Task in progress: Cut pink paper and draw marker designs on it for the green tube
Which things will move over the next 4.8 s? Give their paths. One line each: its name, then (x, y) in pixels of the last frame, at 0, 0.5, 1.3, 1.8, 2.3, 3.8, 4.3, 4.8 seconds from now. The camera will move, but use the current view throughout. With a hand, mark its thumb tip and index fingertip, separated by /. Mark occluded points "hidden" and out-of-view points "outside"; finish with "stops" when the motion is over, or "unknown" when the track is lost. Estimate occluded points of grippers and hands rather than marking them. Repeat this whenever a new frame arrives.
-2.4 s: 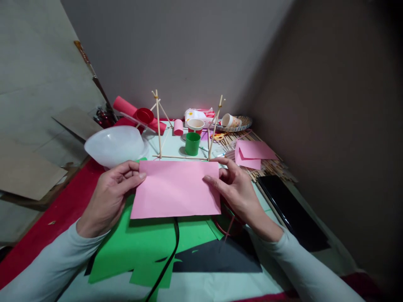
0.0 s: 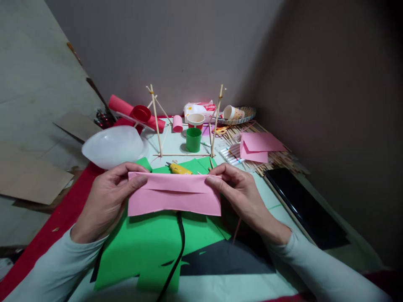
pink paper sheet: (174, 194) (178, 198) (186, 220) (183, 230) (183, 243) (177, 212) (183, 242) (182, 247)
left hand: (153, 174)/(146, 174) (161, 181)/(153, 175) (166, 191)/(170, 190) (169, 211)/(169, 210) (182, 212)/(164, 229) (150, 180)/(141, 196) (167, 194)/(163, 204) (181, 213)/(181, 220)
right hand: (205, 178)/(209, 183) (209, 174)/(213, 184) (193, 201)/(201, 210) (199, 210)/(205, 212) (203, 194)/(211, 210) (202, 190)/(209, 202) (189, 216)/(198, 225) (181, 221)/(184, 229)

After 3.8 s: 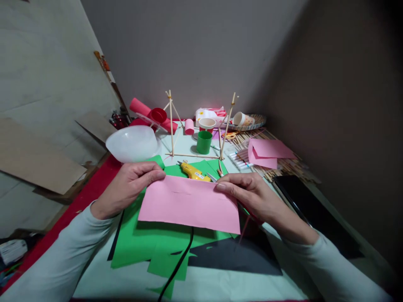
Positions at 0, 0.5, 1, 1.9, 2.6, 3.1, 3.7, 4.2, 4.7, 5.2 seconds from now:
pink paper sheet: (190, 203) (194, 231) (193, 235) (188, 207) (189, 204) (188, 226) (187, 210) (191, 197) (187, 197) (184, 201)
left hand: (168, 172)/(159, 186) (181, 187)/(177, 196) (193, 204)/(192, 213) (174, 176)/(168, 181) (170, 174)/(170, 175) (185, 205)/(185, 211) (169, 182)/(157, 195) (172, 171)/(164, 177) (169, 167)/(169, 166) (172, 167)/(173, 162)
right hand: (214, 185)/(219, 198) (202, 207)/(207, 219) (193, 212)/(194, 221) (212, 187)/(202, 192) (213, 188)/(200, 184) (204, 201)/(192, 201) (210, 187)/(200, 188) (215, 180)/(205, 180) (212, 181)/(204, 179) (199, 215)/(199, 175)

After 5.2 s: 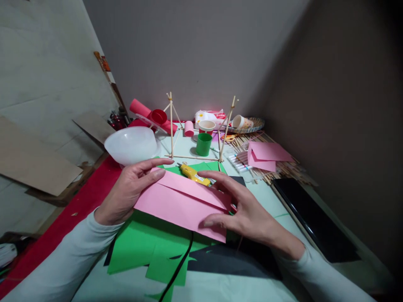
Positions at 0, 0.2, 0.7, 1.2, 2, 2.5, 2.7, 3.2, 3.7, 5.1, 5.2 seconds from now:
pink paper sheet: (184, 203) (186, 196) (190, 184) (161, 176) (151, 169) (159, 177) (165, 184) (180, 179) (181, 199) (182, 206) (183, 206)
red-handled scissors: (254, 201) (254, 201) (254, 201) (254, 201) (240, 201) (233, 188) (236, 187) (247, 194) stops
left hand: (172, 168)/(173, 164) (166, 164)/(170, 155) (181, 180)/(179, 162) (171, 171)/(169, 155) (161, 165)/(160, 151) (163, 169)/(161, 152) (169, 177)/(169, 159) (161, 165)/(150, 153) (184, 192)/(190, 161) (170, 179)/(171, 181) (171, 181)/(171, 181)
right hand: (200, 218)/(199, 177) (207, 197)/(203, 181) (210, 185)/(208, 173) (235, 187)/(231, 185) (246, 211)/(244, 205) (238, 196)/(235, 193) (230, 192)/(226, 193) (191, 181)/(196, 188) (185, 196)/(174, 192) (193, 191)/(190, 193) (193, 194)/(191, 194)

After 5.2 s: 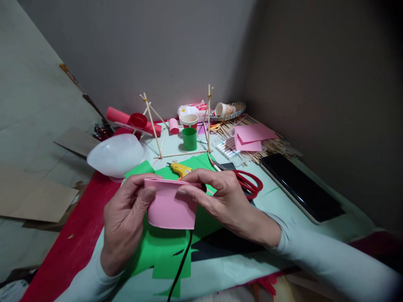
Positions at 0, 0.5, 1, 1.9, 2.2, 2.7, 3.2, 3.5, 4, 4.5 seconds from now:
pink paper sheet: (171, 204) (174, 212) (173, 212) (170, 184) (156, 175) (156, 179) (134, 178) (132, 178) (115, 174) (111, 173)
red-handled scissors: (237, 178) (237, 178) (237, 178) (237, 178) (237, 178) (237, 178) (231, 178) (235, 168) (194, 203) (193, 210)
left hand: (155, 183)/(158, 183) (159, 180)/(158, 186) (159, 181)/(161, 195) (157, 172)/(163, 165) (157, 177)/(147, 157) (162, 182)/(162, 162) (145, 167)/(141, 159) (140, 166)/(136, 157) (122, 162)/(119, 155) (118, 158)/(115, 149)
right hand: (178, 191)/(178, 191) (178, 195)/(179, 197) (179, 193)/(188, 205) (186, 176)/(174, 171) (180, 176)/(179, 158) (162, 172)/(165, 157) (238, 178)/(236, 178) (245, 180)/(241, 169) (192, 232)/(185, 203) (178, 226)/(192, 216)

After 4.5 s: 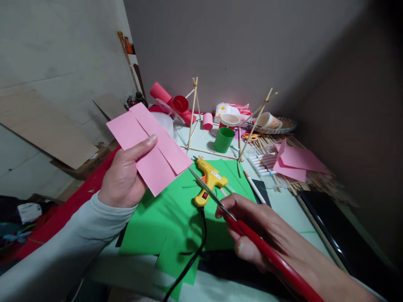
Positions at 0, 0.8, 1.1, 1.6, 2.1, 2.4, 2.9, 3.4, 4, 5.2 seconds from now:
pink paper sheet: (149, 148) (160, 155) (161, 154) (162, 154) (168, 160) (170, 162) (170, 163) (174, 166) (177, 164) (180, 174)
red-handled scissors: (236, 224) (233, 219) (232, 217) (234, 217) (229, 213) (232, 215) (228, 211) (228, 211) (229, 211) (291, 218)
left hand: (161, 135)/(159, 125) (177, 144)/(169, 135) (177, 143)/(169, 134) (177, 144)/(169, 135) (182, 148)/(174, 137) (184, 151)/(176, 139) (184, 153)/(173, 137) (187, 154)/(177, 138) (194, 156)/(181, 139) (193, 170)/(195, 152)
right hand: (223, 240)/(220, 226) (215, 227)/(218, 219) (216, 222)/(220, 220) (220, 221)/(222, 227) (215, 221)/(220, 224) (219, 219)/(224, 228) (217, 218)/(221, 221) (216, 217)/(221, 219) (214, 218)/(226, 212) (264, 228)/(257, 201)

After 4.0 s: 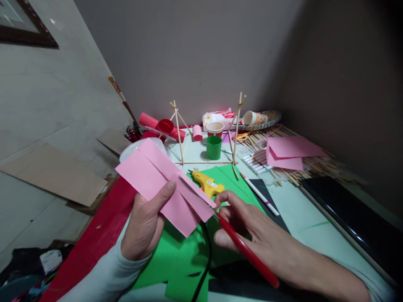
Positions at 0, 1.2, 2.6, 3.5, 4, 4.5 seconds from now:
pink paper sheet: (165, 185) (168, 195) (168, 198) (189, 206) (186, 199) (116, 161)
red-handled scissors: (221, 221) (271, 216) (200, 175) (228, 166) (227, 173) (220, 215)
left hand: (177, 175)/(167, 161) (175, 189)/(180, 169) (174, 203)/(176, 189) (177, 189)/(180, 171) (188, 199)/(184, 173) (117, 160)/(104, 144)
right hand: (205, 231)/(220, 222) (249, 232)/(242, 205) (185, 190)/(199, 168) (208, 185)/(221, 160) (205, 185)/(220, 162) (198, 229)/(202, 211)

